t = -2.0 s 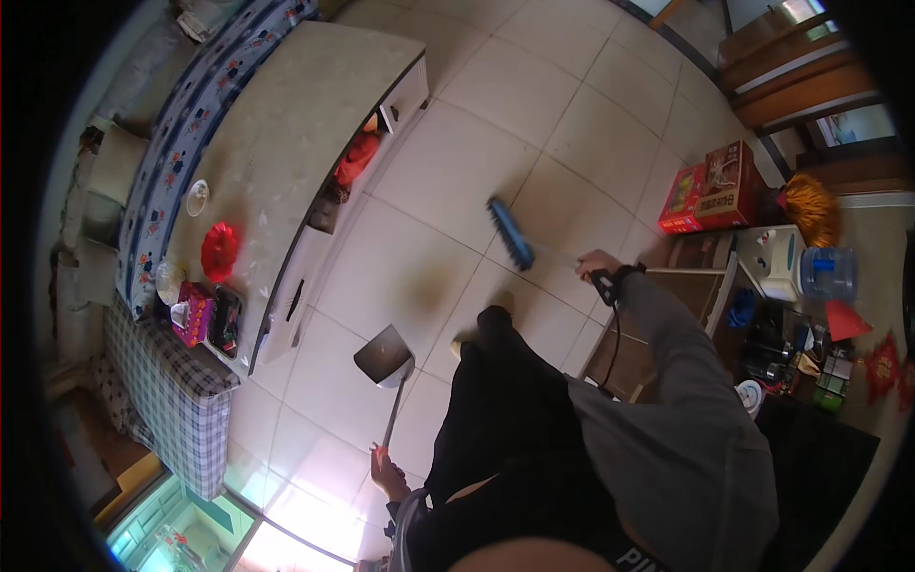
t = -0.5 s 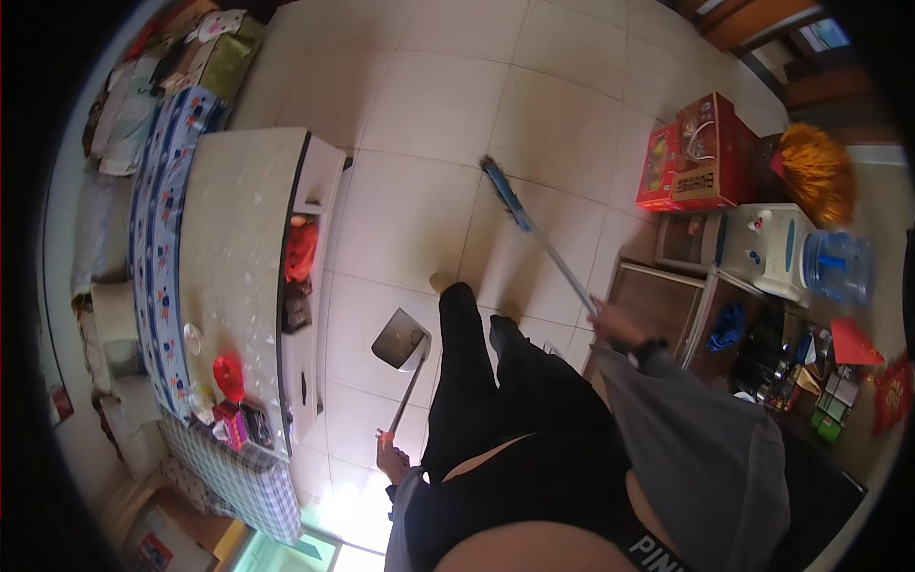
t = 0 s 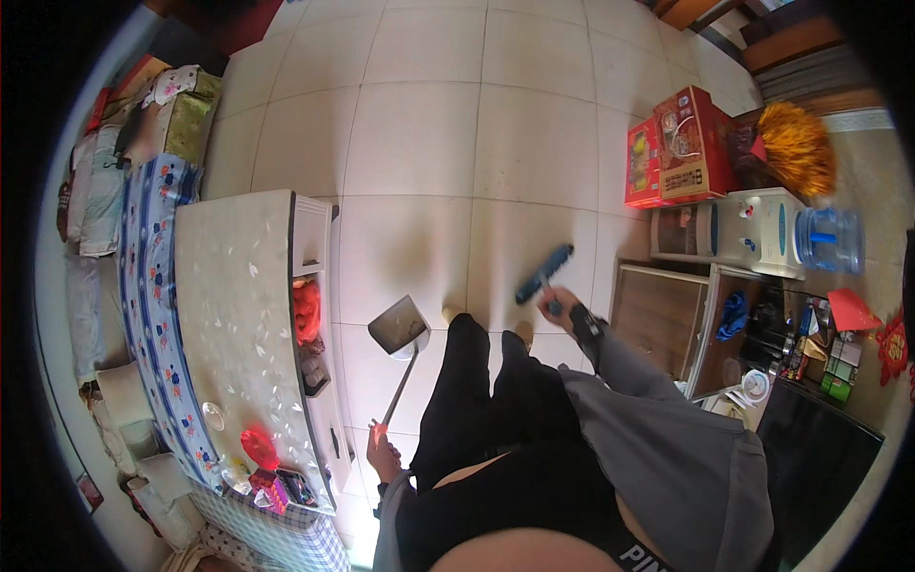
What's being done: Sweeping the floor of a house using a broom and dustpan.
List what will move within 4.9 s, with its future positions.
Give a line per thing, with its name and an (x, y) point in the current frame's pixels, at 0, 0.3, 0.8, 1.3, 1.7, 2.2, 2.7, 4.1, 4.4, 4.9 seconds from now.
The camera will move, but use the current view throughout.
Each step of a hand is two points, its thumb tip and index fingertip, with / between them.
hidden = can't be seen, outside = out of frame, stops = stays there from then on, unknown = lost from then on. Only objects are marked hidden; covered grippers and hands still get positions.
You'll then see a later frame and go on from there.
blue broom: (548, 287) (512, 200) (433, 251) (431, 163) (519, 156) (528, 205) (531, 109) (407, 144) (403, 127) (529, 70)
long-handled metal dustpan: (405, 342) (393, 332) (403, 342) (427, 318) (446, 287) (453, 294) (463, 308) (408, 257) (425, 239) (459, 212)
left hand: (383, 434)/(377, 425) (373, 425)/(368, 415) (397, 419)/(394, 415) (443, 392)/(438, 394) (447, 361)/(444, 360) (464, 375)/(456, 371) (500, 377)/(490, 373) (424, 317)/(418, 317) (455, 299)/(450, 300) (463, 247)/(449, 253)
right hand: (545, 292)/(548, 291) (511, 204)/(517, 204) (473, 288)/(470, 283) (475, 161)/(480, 161) (568, 172)/(569, 174) (580, 208)/(573, 207) (570, 124)/(572, 124) (458, 157)/(458, 157) (435, 135)/(439, 131) (581, 86)/(572, 87)

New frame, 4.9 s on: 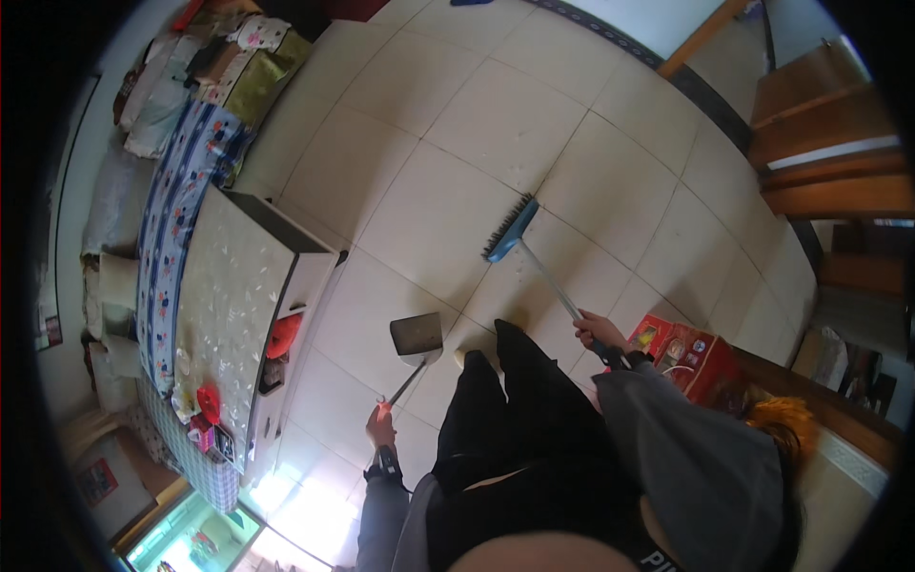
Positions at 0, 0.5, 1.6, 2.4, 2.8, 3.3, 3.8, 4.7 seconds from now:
blue broom: (543, 270) (505, 292) (402, 342) (457, 343) (521, 349) (576, 286) (657, 297) (681, 198)
long-handled metal dustpan: (419, 353) (441, 341) (441, 341) (441, 341) (441, 341) (450, 334) (482, 290) (493, 250)
left hand: (388, 411)/(380, 403) (403, 363)/(396, 356) (405, 303)/(401, 322) (378, 348)/(367, 339) (415, 389)/(393, 370) (418, 374)/(419, 365) (448, 345)/(445, 335) (460, 291)/(455, 284)
right hand: (578, 324)/(576, 310) (579, 403)/(578, 369) (539, 455)/(554, 449) (534, 428)/(531, 394) (544, 379)/(545, 380) (598, 319)/(598, 318) (664, 358)/(663, 359) (677, 220)/(677, 226)

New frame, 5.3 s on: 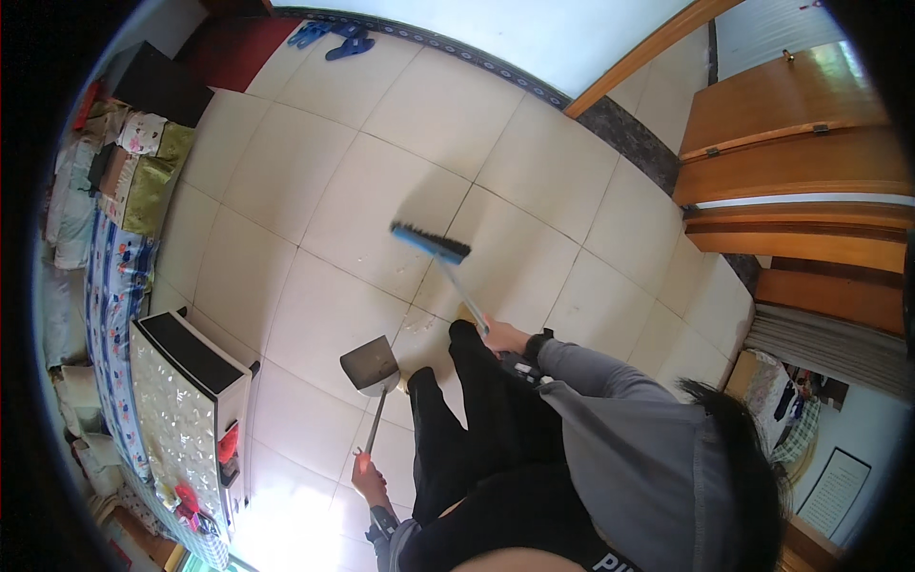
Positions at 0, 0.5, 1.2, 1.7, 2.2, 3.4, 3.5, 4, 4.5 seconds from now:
blue broom: (457, 283) (579, 210) (494, 150) (379, 224) (450, 336) (394, 347) (405, 352) (465, 312) (459, 360)
long-handled metal dustpan: (376, 380) (402, 363) (400, 351) (396, 371) (413, 423) stops
left hand: (371, 462)/(366, 452) (385, 454)/(383, 454) (393, 457)/(389, 456) (414, 469)/(411, 468) (423, 480)/(417, 474) (436, 479)/(429, 473) (436, 480)/(429, 473) (428, 471)/(420, 459) (421, 464)/(417, 454)
right hand: (487, 339)/(484, 324) (588, 260)/(592, 247) (500, 195)/(501, 189) (432, 258)/(418, 234) (530, 355)/(507, 341) (456, 348)/(436, 336) (479, 342)/(456, 337) (552, 340)/(533, 322) (531, 395)/(517, 373)

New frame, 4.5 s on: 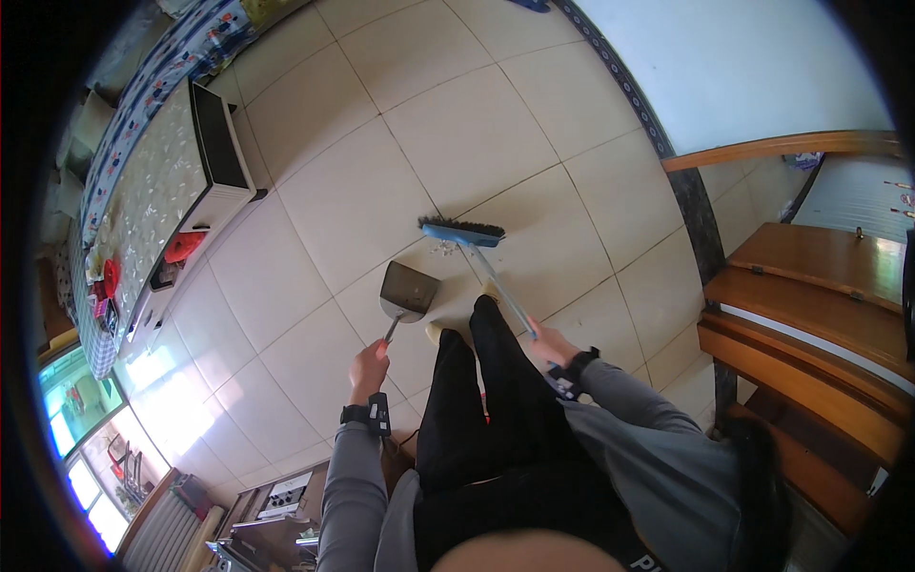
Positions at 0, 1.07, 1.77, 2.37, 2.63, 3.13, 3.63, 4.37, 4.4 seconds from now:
blue broom: (489, 270) (442, 326) (433, 312) (417, 259) (414, 305) (446, 291) (387, 344) (388, 383) (382, 380)
long-handled metal dustpan: (405, 305) (399, 311) (392, 310) (383, 354) (380, 364) (376, 367) (373, 372) (384, 394) (385, 396)
left hand: (382, 353)/(383, 341) (383, 347)/(384, 337) (379, 353)/(380, 341) (377, 418)/(370, 406) (380, 416)/(375, 404) (380, 419)/(375, 407) (380, 432)/(377, 425) (404, 449)/(399, 445) (407, 451)/(401, 446)
right hand: (537, 342)/(534, 315) (505, 379)/(497, 351) (492, 361)/(486, 333) (471, 303)/(458, 279) (504, 343)/(489, 317) (478, 348)/(484, 316) (451, 375)/(442, 347) (453, 400)/(436, 378) (447, 395)/(429, 374)

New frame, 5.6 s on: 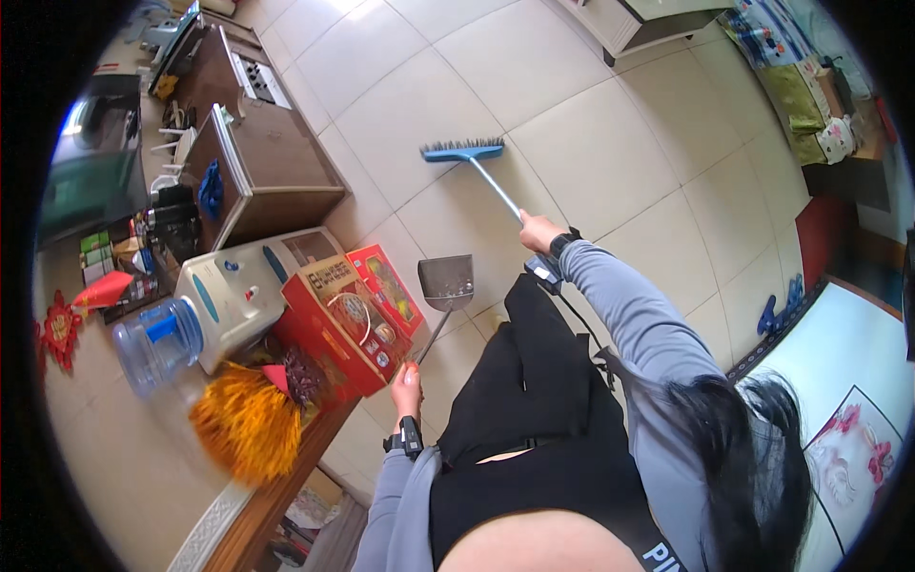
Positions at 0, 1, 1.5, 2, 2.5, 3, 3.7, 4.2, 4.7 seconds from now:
blue broom: (490, 182) (555, 298) (523, 370) (625, 318) (532, 368) (505, 287) (516, 337) (529, 378) (705, 302)
long-handled metal dustpan: (446, 297) (460, 360) (459, 365) (459, 365) (459, 365) (459, 365) (458, 361) (471, 364) (537, 314)
left hand: (417, 374)/(410, 363) (443, 416)/(436, 406) outside outside outside outside (443, 428)/(438, 418) (455, 414)/(455, 408) (531, 356)/(529, 358)
right hand: (531, 233)/(527, 220) (568, 350)/(574, 328) (583, 415)/(580, 395) (641, 362)/(641, 347) (582, 403)/(575, 387) (540, 321)/(536, 308) (566, 391)/(559, 364) (562, 418)/(556, 396) (698, 374)/(700, 356)

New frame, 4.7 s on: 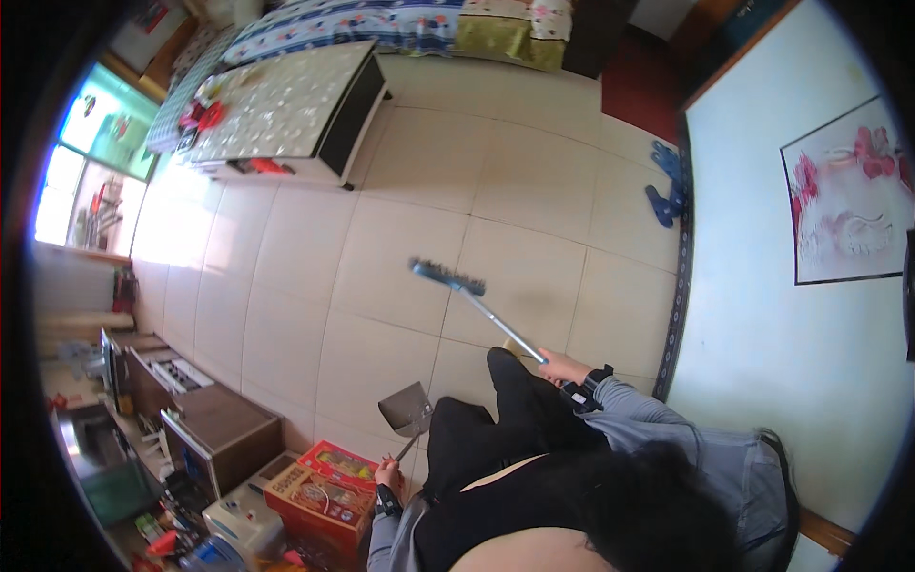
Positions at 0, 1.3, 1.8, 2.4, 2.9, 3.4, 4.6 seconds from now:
blue broom: (488, 312) (505, 164) (627, 129) (533, 74) (490, 51) (435, 40) (444, 75)
long-handled metal dustpan: (409, 422) (448, 200) (461, 174) (458, 160) (454, 151) (448, 134) (483, 149)
left hand: (396, 460)/(396, 462) (426, 185)/(426, 188) (439, 161)/(432, 165) (446, 155)/(436, 159) (445, 145)/(439, 151) (474, 119)/(465, 130) (508, 135)/(499, 145)
right hand: (543, 368)/(539, 349) (543, 191)/(538, 183) (634, 149)/(635, 151) (540, 87)/(541, 89) (530, 54)/(524, 54) (458, 49)/(449, 51) (486, 63)/(469, 68)

